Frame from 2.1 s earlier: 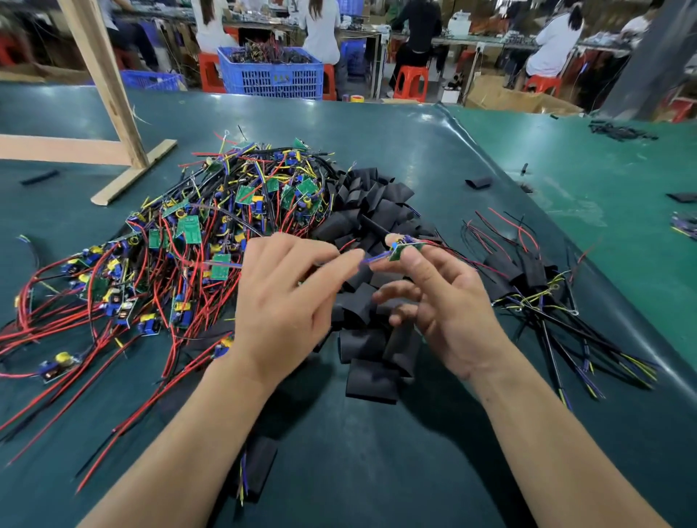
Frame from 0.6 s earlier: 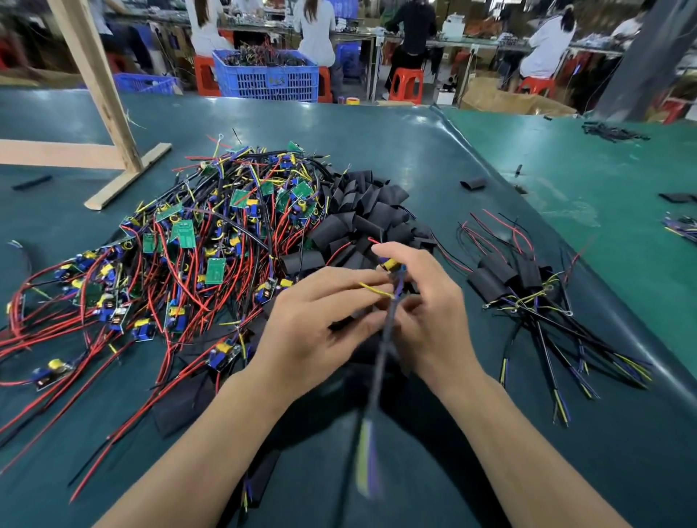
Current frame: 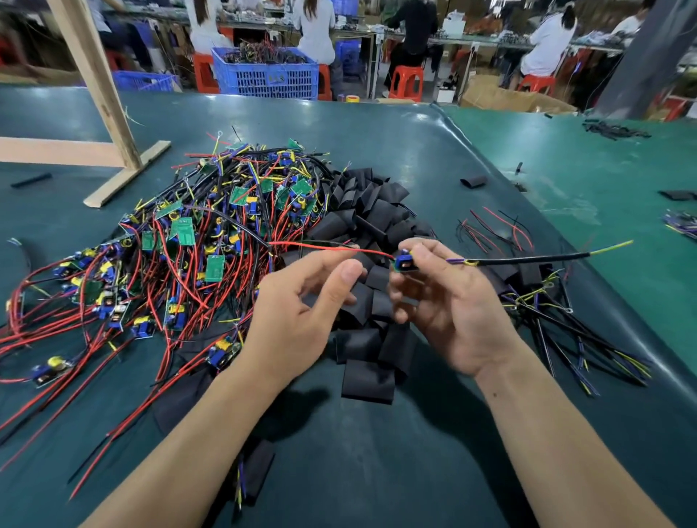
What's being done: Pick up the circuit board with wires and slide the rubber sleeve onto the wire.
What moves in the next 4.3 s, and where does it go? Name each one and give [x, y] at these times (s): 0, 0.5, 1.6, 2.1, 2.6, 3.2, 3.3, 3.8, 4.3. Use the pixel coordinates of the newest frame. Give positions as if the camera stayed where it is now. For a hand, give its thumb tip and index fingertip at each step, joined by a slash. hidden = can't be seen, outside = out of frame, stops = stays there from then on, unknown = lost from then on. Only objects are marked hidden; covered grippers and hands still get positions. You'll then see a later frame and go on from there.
wired circuit board: [405, 260] [382, 268] [456, 246] [458, 246] [455, 247] [443, 256] [443, 258] [447, 252] [426, 268]
black rubber sleeve: hidden [325, 311] [330, 313] [316, 292] [305, 258] [300, 252] [300, 253] [314, 268] [320, 281]
left hand: [359, 258]/[358, 257] [333, 247]/[339, 255] [349, 323]/[355, 294] [328, 304]/[330, 266] [318, 271]/[296, 230] [316, 267]/[294, 227] [316, 267]/[296, 228] [329, 286]/[313, 243] [335, 294]/[339, 254]
right hand: [411, 252]/[399, 250] [384, 271]/[377, 258] [452, 237]/[453, 236] [455, 240]/[454, 234] [452, 241]/[446, 235] [441, 253]/[435, 245] [439, 256]/[433, 250] [440, 249]/[437, 243] [386, 274]/[390, 269]

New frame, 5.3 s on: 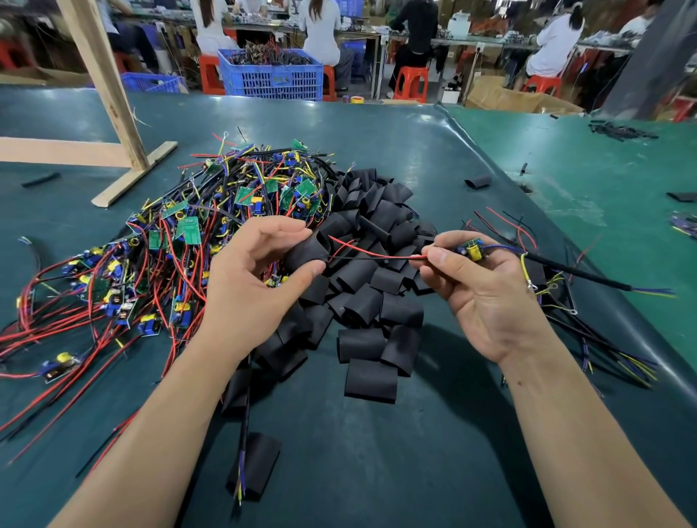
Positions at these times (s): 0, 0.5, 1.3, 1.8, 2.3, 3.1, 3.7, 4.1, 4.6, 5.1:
wired circuit board: [472, 251] [481, 247] [467, 255] [432, 264] [395, 273] [371, 267] [365, 281] [370, 275] [372, 276] [374, 280]
black rubber sleeve: [306, 254] [312, 257] [315, 262] [340, 285] [348, 284] [343, 277] [342, 285] [345, 281] stops
left hand: [321, 268]/[303, 230] [324, 273]/[309, 234] [329, 279]/[312, 234] [352, 301]/[350, 265] [359, 296]/[357, 259] [349, 288]/[347, 252] [352, 293]/[356, 261] [356, 303]/[343, 259] stops
right hand: [433, 257]/[437, 245] [440, 251]/[449, 239] [425, 266]/[432, 255] [392, 266]/[398, 267] [398, 259]/[398, 249] [378, 277]/[383, 259] [367, 297]/[376, 281] [372, 289]/[376, 273] [376, 287]/[378, 276] [377, 290]/[379, 279]

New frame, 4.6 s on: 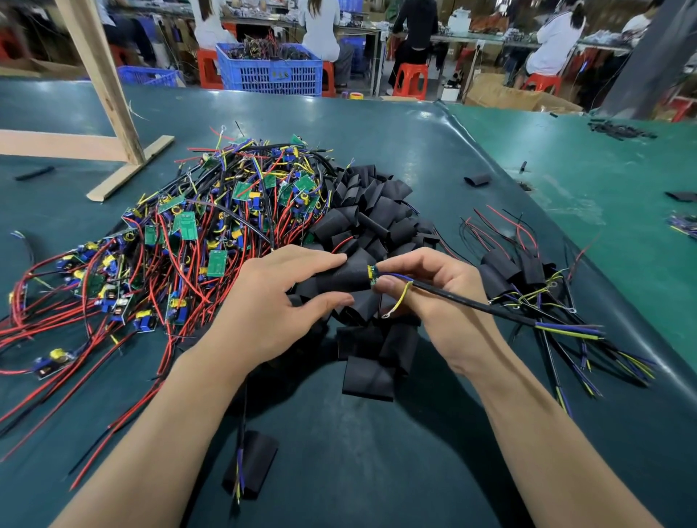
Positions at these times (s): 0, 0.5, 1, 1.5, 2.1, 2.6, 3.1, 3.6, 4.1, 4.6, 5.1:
wired circuit board: [371, 273] [373, 277] [368, 280] [366, 286] [356, 275] [505, 223] hidden hidden hidden hidden hidden
black rubber sleeve: [345, 278] [348, 281] [346, 282] [349, 287] [342, 278] [500, 220] [504, 235] [509, 250] [514, 265] stops
wired circuit board: [280, 279] [280, 279] [280, 279] [280, 279] [280, 279] [280, 279] [280, 279] [280, 279] [277, 277] [271, 282] [234, 212]
left hand: [350, 298]/[341, 256] [353, 300]/[344, 257] [355, 302]/[348, 259] [354, 303]/[351, 265] [350, 296]/[341, 254] [329, 252]/[317, 231] [307, 255]/[300, 249] [298, 272]/[288, 255] [298, 282]/[292, 251] [296, 284]/[279, 266] [243, 216]/[233, 196]
right hand: [375, 284]/[377, 273] [376, 287]/[379, 276] [372, 284]/[371, 277] [367, 286]/[365, 283] [400, 261]/[389, 267] [518, 224]/[514, 235] [534, 273]/[496, 260] [457, 266]/[447, 264] [478, 276]/[468, 269] [425, 272]/[419, 282] [399, 270]/[396, 280]

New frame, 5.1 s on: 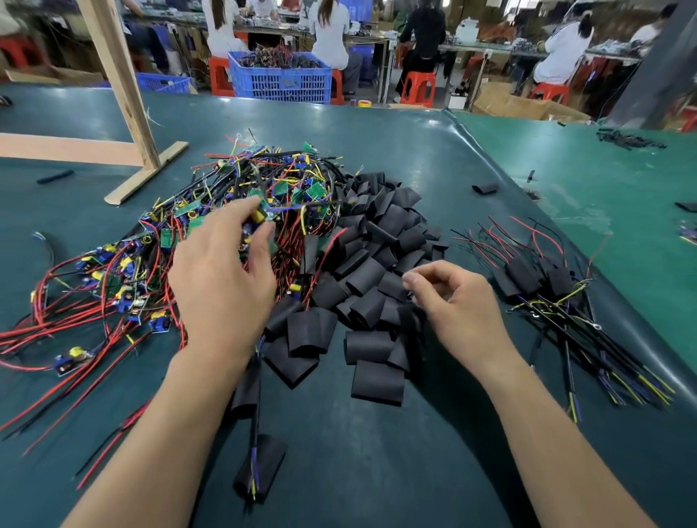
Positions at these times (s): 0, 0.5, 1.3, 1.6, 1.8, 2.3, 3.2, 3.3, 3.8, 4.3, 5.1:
wired circuit board: [257, 219] [392, 271] [470, 244] [477, 238] [464, 238] [463, 240] [487, 245] [486, 244] [488, 247] [465, 254] [423, 261]
black rubber sleeve: [378, 383] [378, 383] [368, 357] [326, 285] [320, 281] [325, 321] [325, 280] [328, 280] [328, 264] [324, 257] [344, 277]
left hand: [259, 222]/[249, 202] [380, 286]/[379, 266] [389, 374]/[387, 343] [347, 293]/[342, 267] [342, 277]/[343, 255] [335, 319]/[351, 300] [334, 293]/[338, 249] [338, 290]/[341, 249] [338, 282]/[333, 237] [339, 276]/[328, 234] [359, 291]/[353, 251]
right hand: [408, 276]/[405, 286] [402, 266]/[388, 255] [473, 238]/[477, 227] [478, 237]/[479, 215] [466, 239]/[469, 212] [454, 242]/[465, 218] [476, 236]/[477, 222] [475, 237]/[477, 222] [478, 234]/[481, 223] [453, 245]/[457, 236] [423, 248]/[416, 236]

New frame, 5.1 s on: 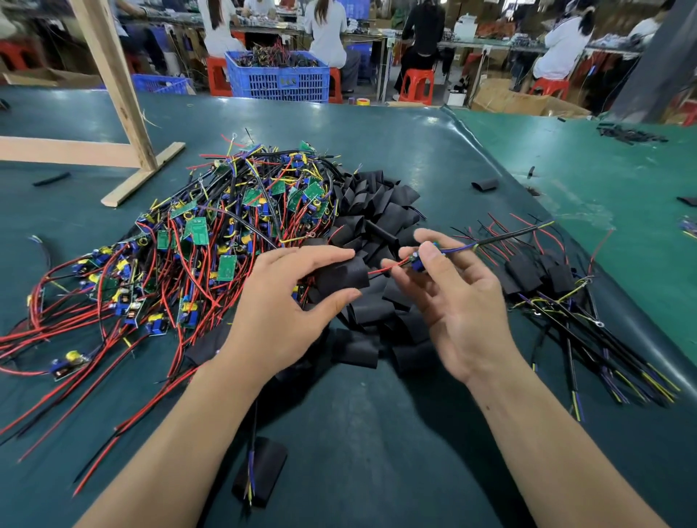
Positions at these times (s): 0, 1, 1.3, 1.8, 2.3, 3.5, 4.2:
wired circuit board: [420, 260] [379, 263] [382, 265] [369, 275] [358, 273] [395, 263] hidden
black rubber sleeve: [342, 277] [344, 274] [350, 280] [351, 286] [342, 277] [385, 261] [532, 262]
left hand: [357, 290]/[350, 250] [356, 288]/[352, 255] [364, 293]/[362, 260] [369, 295]/[367, 266] [361, 288]/[354, 262] [361, 285]/[333, 241] [329, 279]/[320, 276]
right hand: [421, 246]/[415, 234] [391, 264]/[380, 244] [398, 267]/[382, 248] [381, 280]/[368, 256] [426, 254]/[400, 268] [413, 264]/[407, 266] [544, 264]/[532, 272]

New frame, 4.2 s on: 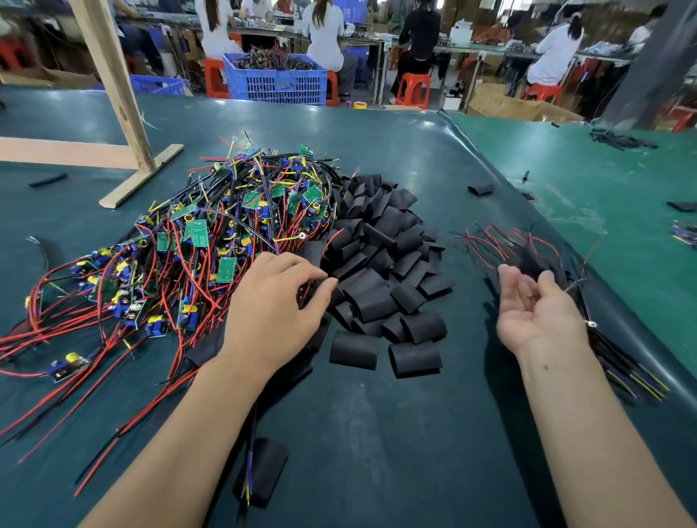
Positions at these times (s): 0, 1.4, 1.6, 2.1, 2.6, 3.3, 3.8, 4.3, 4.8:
wired circuit board: hidden [389, 271] [431, 249] [436, 249] [472, 245] [459, 257] [442, 262] [374, 286] [378, 281]
black rubber sleeve: [354, 351] [354, 351] [354, 351] [351, 348] [308, 262] [303, 257] [323, 279] [343, 293] [348, 299]
left hand: [328, 281]/[320, 278] [364, 279]/[360, 275] [371, 315]/[356, 312] [374, 363]/[378, 326] [327, 272]/[304, 224] [322, 260]/[302, 225] [346, 289]/[331, 249] [364, 306]/[361, 260] [370, 307]/[362, 258]
right hand: [539, 267]/[527, 275] [403, 268]/[386, 262] [444, 247]/[430, 238] [449, 248]/[434, 235] [481, 243]/[467, 233] [467, 254]/[457, 244] [447, 258]/[440, 249] [383, 287]/[382, 272] [390, 282]/[390, 267]

